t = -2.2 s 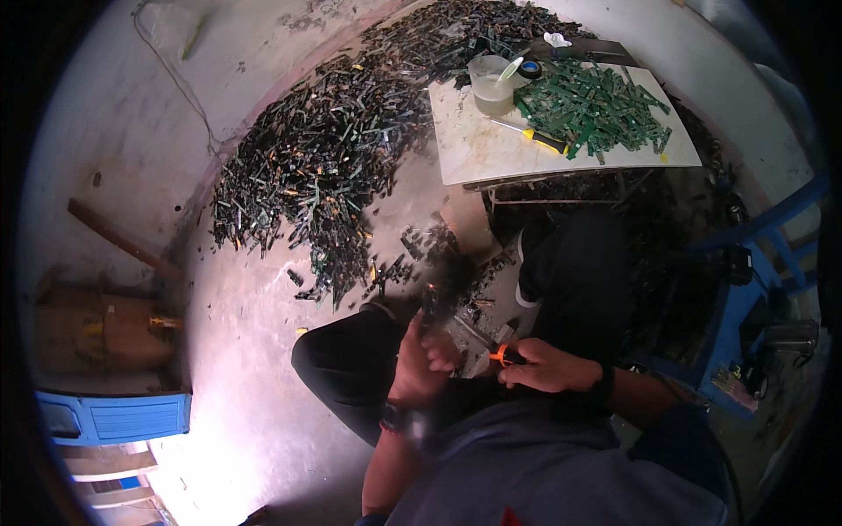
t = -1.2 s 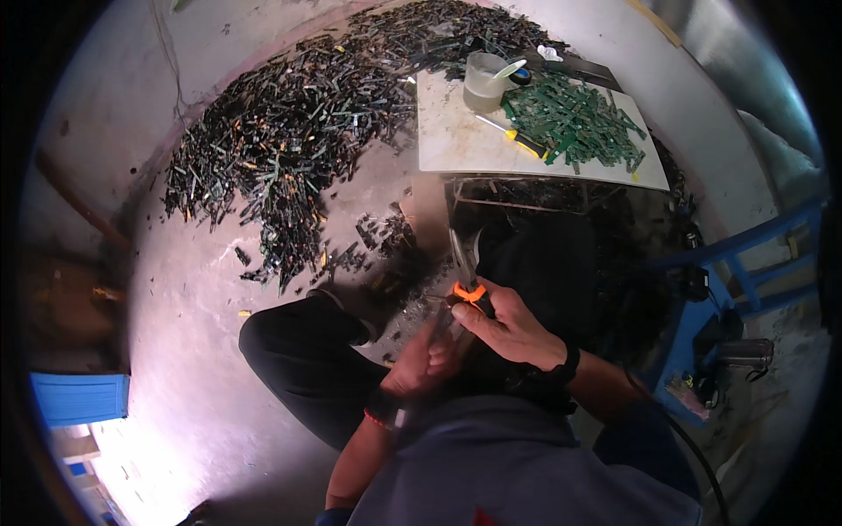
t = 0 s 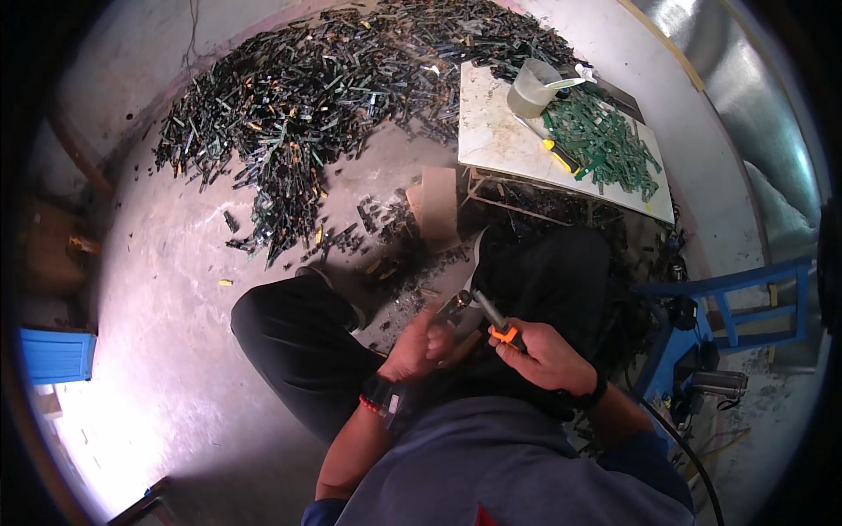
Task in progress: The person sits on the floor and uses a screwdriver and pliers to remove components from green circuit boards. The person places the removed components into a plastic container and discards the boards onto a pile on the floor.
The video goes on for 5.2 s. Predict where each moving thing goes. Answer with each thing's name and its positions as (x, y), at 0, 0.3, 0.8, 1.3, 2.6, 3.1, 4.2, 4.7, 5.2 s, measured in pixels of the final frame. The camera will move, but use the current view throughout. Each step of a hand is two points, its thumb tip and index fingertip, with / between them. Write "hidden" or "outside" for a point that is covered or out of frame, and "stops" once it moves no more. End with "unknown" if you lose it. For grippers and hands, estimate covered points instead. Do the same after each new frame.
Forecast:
orange-handled needle-nose pliers: (503, 331) (504, 344) (500, 323) (497, 318) (488, 320) (482, 323) (458, 354) (480, 330) (477, 308)
narrow circuit board strip with black casing: (450, 309) (451, 304) (453, 303) (455, 299) (451, 302) (444, 297) hidden hidden (421, 291)
left hand: (435, 300)/(427, 338) (430, 302)/(428, 332) (430, 304)/(427, 326) (428, 304)/(429, 320) (434, 327)/(429, 311) (425, 327)/(421, 308) (406, 303)/(407, 325) (412, 295)/(405, 329) (409, 297)/(412, 328)
right hand: (502, 349)/(497, 336) (513, 357)/(510, 338) (523, 334)/(526, 321) (526, 328)/(526, 314) (517, 331)/(519, 324) (504, 336)/(516, 335) (459, 370)/(464, 362) (486, 344)/(491, 329) (500, 313)/(499, 299)

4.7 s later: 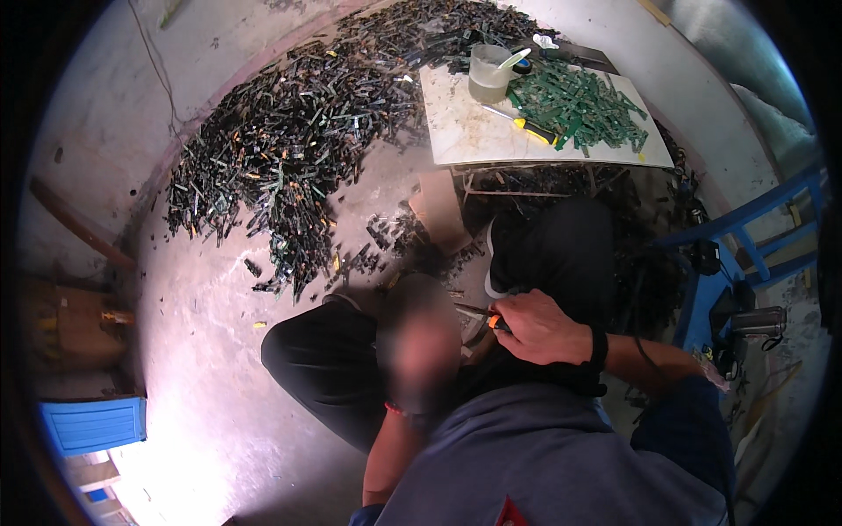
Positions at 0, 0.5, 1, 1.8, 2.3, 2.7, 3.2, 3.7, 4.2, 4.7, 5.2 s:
orange-handled needle-nose pliers: (492, 320) (484, 299) (483, 293) (486, 330) (466, 351) (477, 307) (470, 313) (457, 345) (481, 304) (468, 343) (475, 324)
narrow circuit board strip with black casing: hidden (430, 294) (438, 288) (430, 315) (415, 334) (426, 292) (420, 293) (413, 317) hidden hidden hidden
left hand: (422, 299)/(421, 333) (421, 301)/(428, 330) (426, 301)/(432, 326) (424, 303)/(425, 336) (420, 294)/(421, 330) (405, 295)/(436, 324) (404, 304)/(420, 335) (418, 302)/(423, 329) (398, 296)/(430, 329) (412, 300)/(412, 330) (397, 296)/(424, 323)
right hand: (500, 332)/(503, 317) (507, 299)/(503, 286) (508, 288)/(508, 278) (484, 352)/(505, 357) (465, 368)/(481, 382) (482, 320)/(496, 315) (483, 321)/(489, 311) (455, 358)/(471, 374) (493, 312)/(502, 305) (465, 359)/(485, 368) (477, 337)/(491, 333)

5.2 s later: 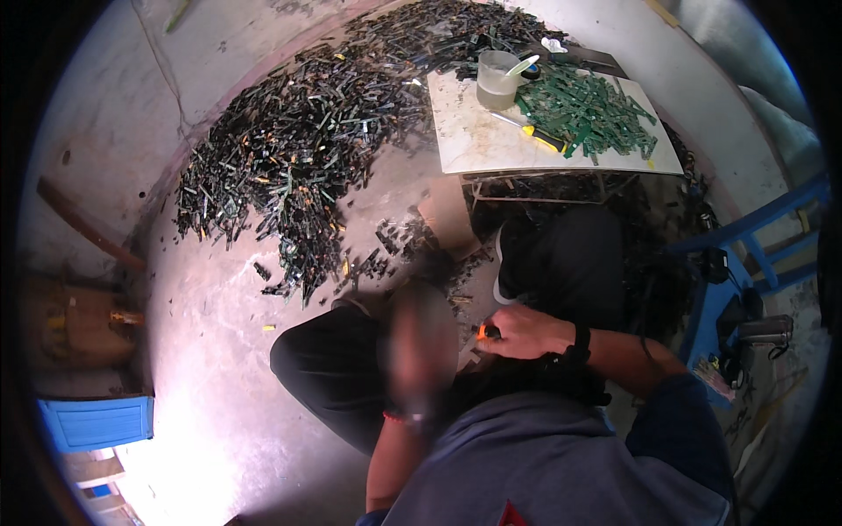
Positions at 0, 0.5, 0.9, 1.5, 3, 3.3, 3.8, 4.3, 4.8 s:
orange-handled needle-nose pliers: (482, 333) (480, 312) (461, 349) (465, 348) (490, 319) (492, 325) (485, 305) stops
narrow circuit board strip with black casing: hidden (435, 292) (420, 323) (418, 314) (419, 303) (419, 304) (431, 294) (440, 291) (440, 294)
left hand: (404, 304)/(431, 331) (421, 308)/(427, 342) (421, 311)/(425, 339) (412, 308)/(435, 321) (413, 313)/(421, 340) (413, 313)/(421, 341) (418, 308)/(426, 336) (423, 307)/(429, 338) (425, 308)/(428, 340)
right hand: (483, 346)/(497, 342) (489, 321)/(501, 316) (462, 365)/(455, 378) (461, 365)/(462, 375) (488, 333)/(495, 323) (498, 338)/(505, 320) (509, 309)/(505, 297) (510, 311)/(509, 301) (501, 318)/(508, 307)

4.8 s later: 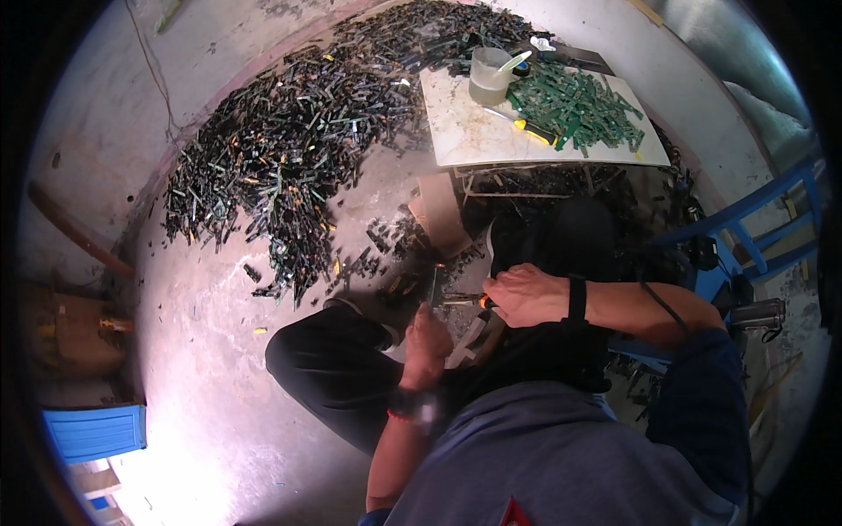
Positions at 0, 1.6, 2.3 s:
orange-handled needle-nose pliers: (482, 301) (472, 320) (482, 315)
narrow circuit board strip with black casing: (437, 287) (423, 296) (409, 300)
left hand: (422, 302)/(426, 333) (412, 300)/(437, 330) (402, 302)/(417, 336)
right hand: (499, 308)/(505, 297) (476, 331)/(492, 329) (484, 329)/(495, 324)

